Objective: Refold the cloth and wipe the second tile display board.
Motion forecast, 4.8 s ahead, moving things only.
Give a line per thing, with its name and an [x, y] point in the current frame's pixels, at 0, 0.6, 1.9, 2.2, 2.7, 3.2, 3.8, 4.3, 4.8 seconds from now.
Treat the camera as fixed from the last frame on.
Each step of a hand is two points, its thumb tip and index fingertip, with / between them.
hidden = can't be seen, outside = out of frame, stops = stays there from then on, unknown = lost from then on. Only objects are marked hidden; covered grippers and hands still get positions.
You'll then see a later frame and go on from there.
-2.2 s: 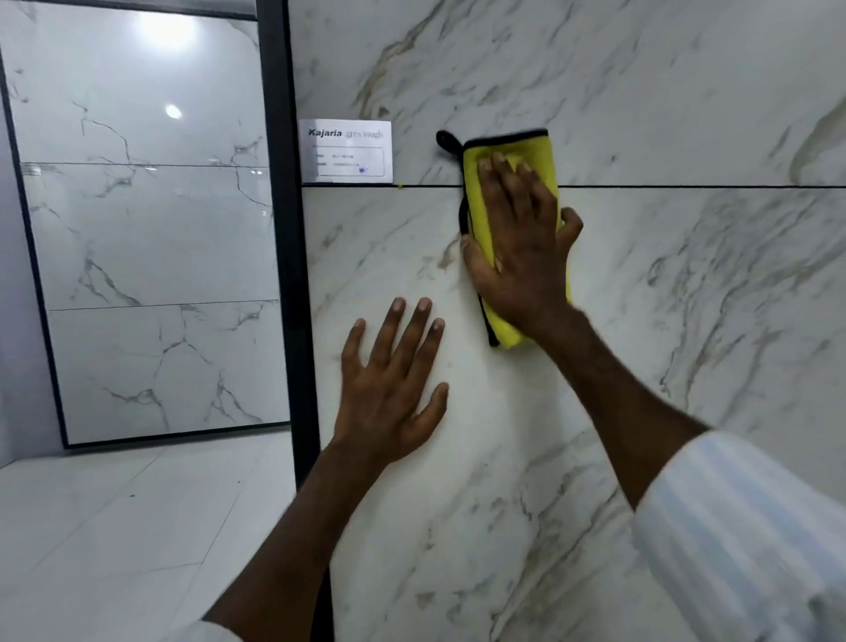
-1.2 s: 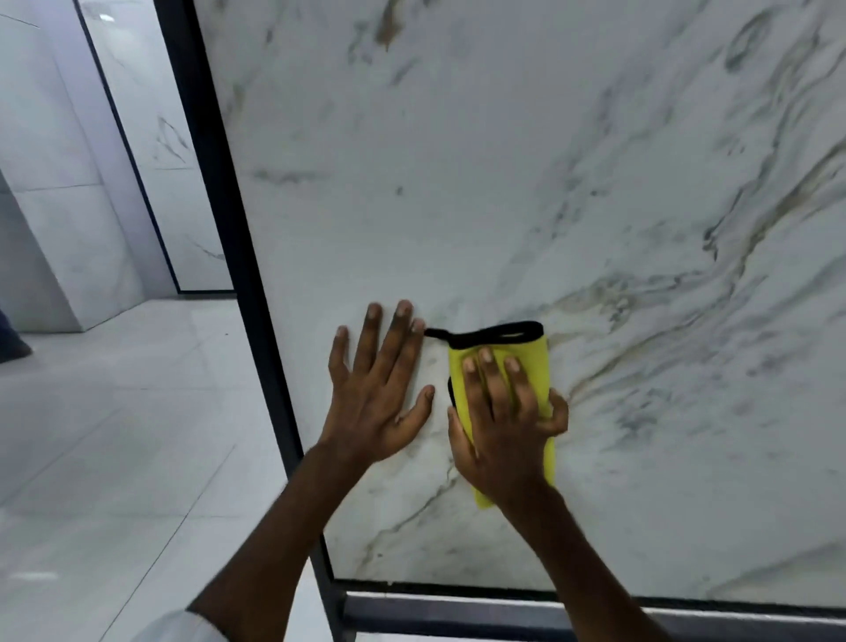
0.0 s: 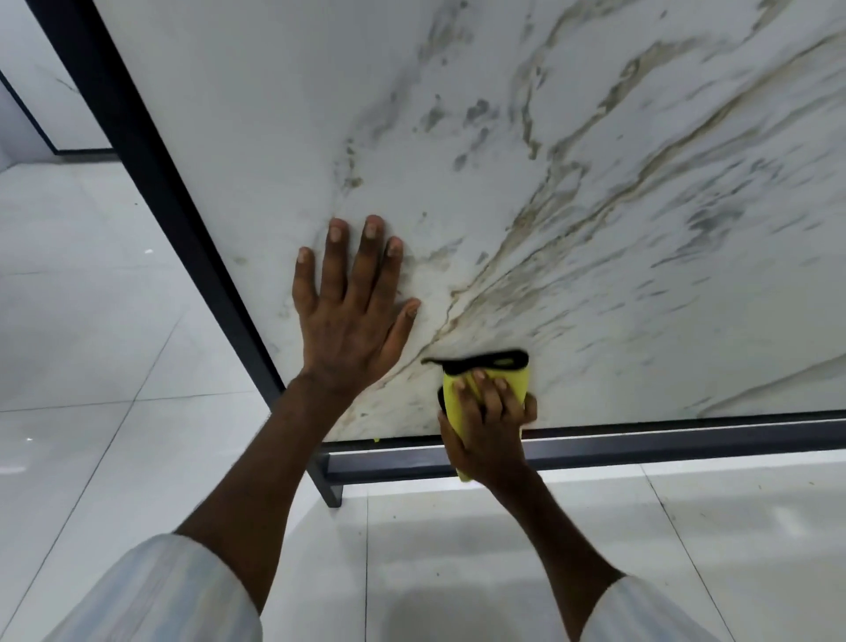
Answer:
yellow cloth with black trim: [484, 404] [546, 402] outside outside hidden [805, 135] [674, 349] [611, 410] [667, 375]
left hand: [409, 297]/[383, 233] [473, 246]/[445, 174] outside outside outside [661, 27]/outside [586, 305]/[598, 238] [579, 322]/[595, 272] [578, 322]/[590, 272]
right hand: [440, 399]/[457, 359] [494, 393]/[522, 354] unknown

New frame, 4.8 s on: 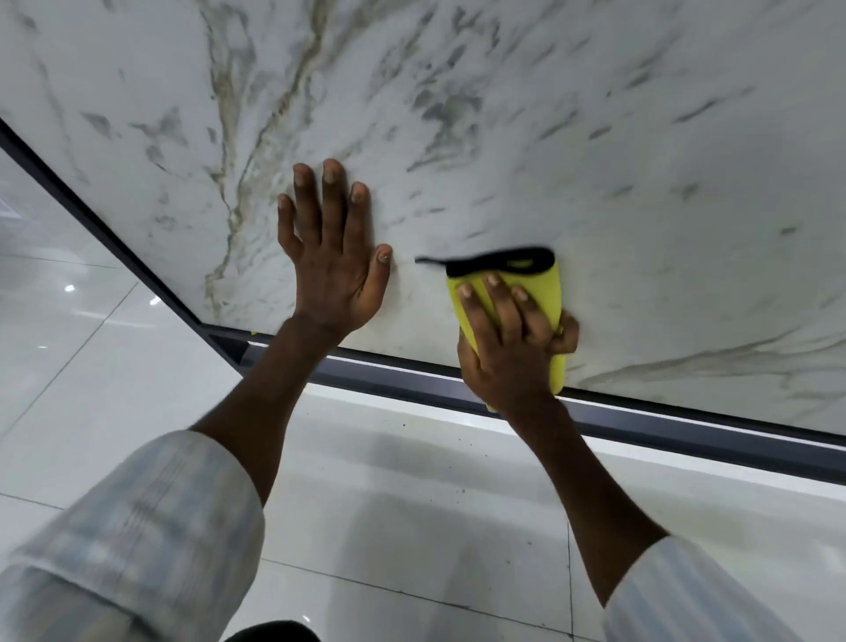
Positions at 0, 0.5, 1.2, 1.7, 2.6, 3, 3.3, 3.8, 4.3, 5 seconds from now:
yellow cloth with black trim: [508, 324] [577, 323] [592, 194] hidden hidden hidden hidden hidden outside outside
left hand: [380, 239]/[352, 172] [439, 280]/[419, 227] outside outside unknown
right hand: [476, 328]/[469, 289] [529, 316]/[559, 278] [516, 197]/[545, 112] unknown

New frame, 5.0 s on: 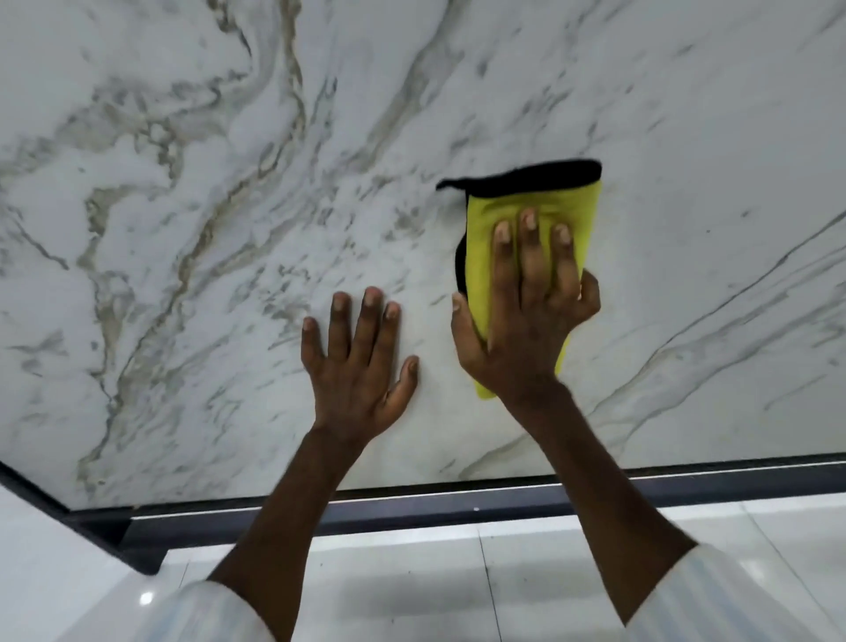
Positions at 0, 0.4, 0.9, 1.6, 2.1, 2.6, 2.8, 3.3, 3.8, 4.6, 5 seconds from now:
yellow cloth with black trim: [525, 271] [493, 399] [505, 444] [559, 450] [568, 440] [612, 282] [596, 374] [666, 203] outside outside outside
left hand: [408, 349]/[385, 295] [409, 351]/[385, 298] [427, 351]/[403, 301] [475, 373]/[457, 327] [472, 371]/[452, 327] [478, 364]/[455, 316] [506, 257]/[477, 184] [527, 161]/[493, 56] [579, 19]/outside outside outside
right hand: [463, 300]/[511, 240] [438, 396]/[470, 348] [463, 452]/[483, 410] [521, 460]/[535, 414] [523, 443]/[543, 404] [555, 314]/[592, 255] [543, 369]/[571, 318] [587, 209]/[631, 115] outside outside [820, 6]/outside

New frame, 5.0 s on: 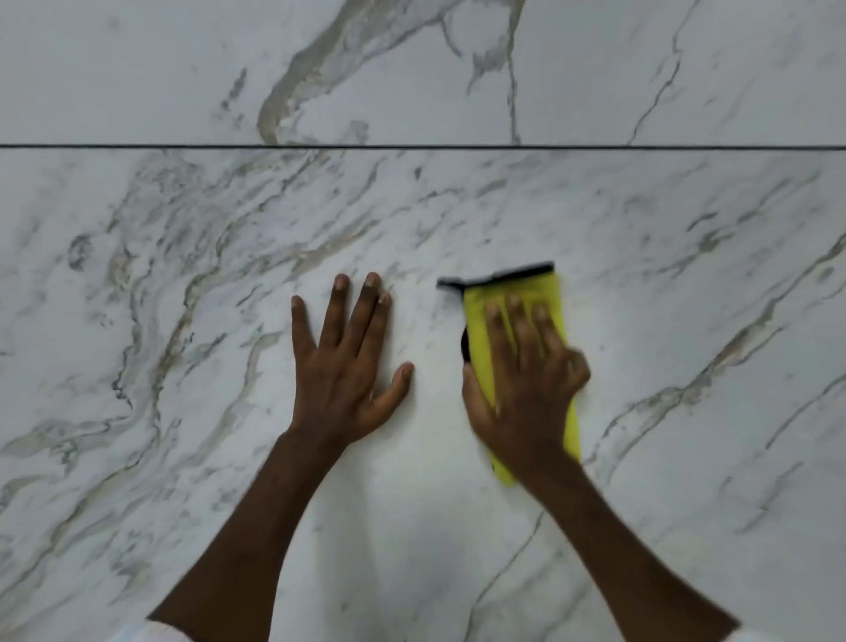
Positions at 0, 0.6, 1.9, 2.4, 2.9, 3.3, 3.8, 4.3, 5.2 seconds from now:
yellow cloth with black trim: [521, 371] [492, 475] outside [576, 638] outside [576, 506] [578, 313] [638, 198] [702, 275]
left hand: [402, 357]/[377, 294] [406, 462]/[388, 406] [389, 589]/[359, 543] [492, 619]/[481, 569] [491, 619]/[482, 573] [498, 602]/[485, 543] [479, 442]/[467, 390] [507, 387]/[484, 324] [576, 345]/[559, 290]
right hand: [470, 377]/[497, 322] [444, 496]/[463, 446] outside outside/[547, 591] outside/[550, 611] [531, 505]/[554, 454] [530, 329]/[553, 265] [586, 207]/[613, 135] [643, 291]/[688, 233]

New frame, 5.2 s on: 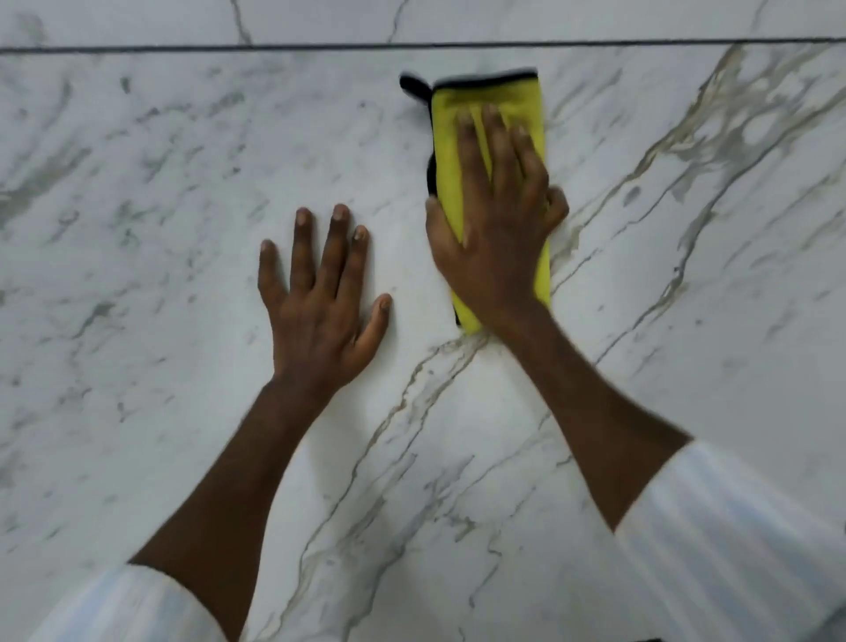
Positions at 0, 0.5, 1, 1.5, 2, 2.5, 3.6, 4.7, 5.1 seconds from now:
yellow cloth with black trim: [492, 199] [464, 410] [461, 580] outside [504, 605] [525, 582] [533, 452] [522, 228] [608, 94]
left hand: [374, 286]/[345, 224] [386, 449]/[368, 398] [385, 502]/[368, 456] [378, 552]/[360, 509] [404, 562]/[384, 522] [446, 558]/[430, 512] [439, 364]/[418, 311] [437, 368]/[422, 316] [500, 307]/[488, 244]
right hand: [434, 220]/[474, 149] [415, 418]/[435, 352] [420, 578]/[440, 528] outside/[453, 616] [467, 628]/[485, 586] [489, 586]/[511, 551] [472, 432]/[492, 368] [494, 256]/[503, 183] [587, 119]/[594, 39]

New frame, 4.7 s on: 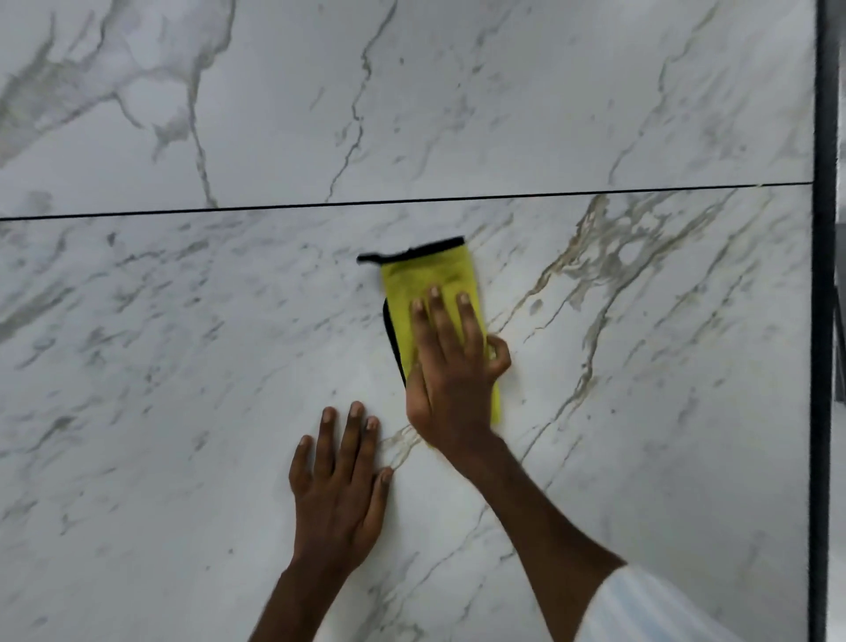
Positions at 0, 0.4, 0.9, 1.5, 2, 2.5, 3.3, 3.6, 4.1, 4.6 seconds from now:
yellow cloth with black trim: [443, 338] [503, 234] [540, 330] [563, 357] [547, 542] outside [582, 633] outside [613, 455] [585, 419]
left hand: [376, 464]/[363, 414] [431, 405]/[417, 351] [429, 411]/[415, 357] [482, 392]/[458, 347] [488, 541]/[472, 492] [499, 615]/[479, 564] outside/[516, 598] outside/[517, 595] [517, 464]/[493, 419] [513, 375]/[501, 324]
right hand: [421, 362]/[425, 302] [488, 252]/[487, 196] [522, 329]/[523, 275] [552, 395]/[551, 338] [526, 579]/[520, 511] outside outside/[572, 615] outside [599, 486]/[601, 432] [565, 438]/[567, 378]

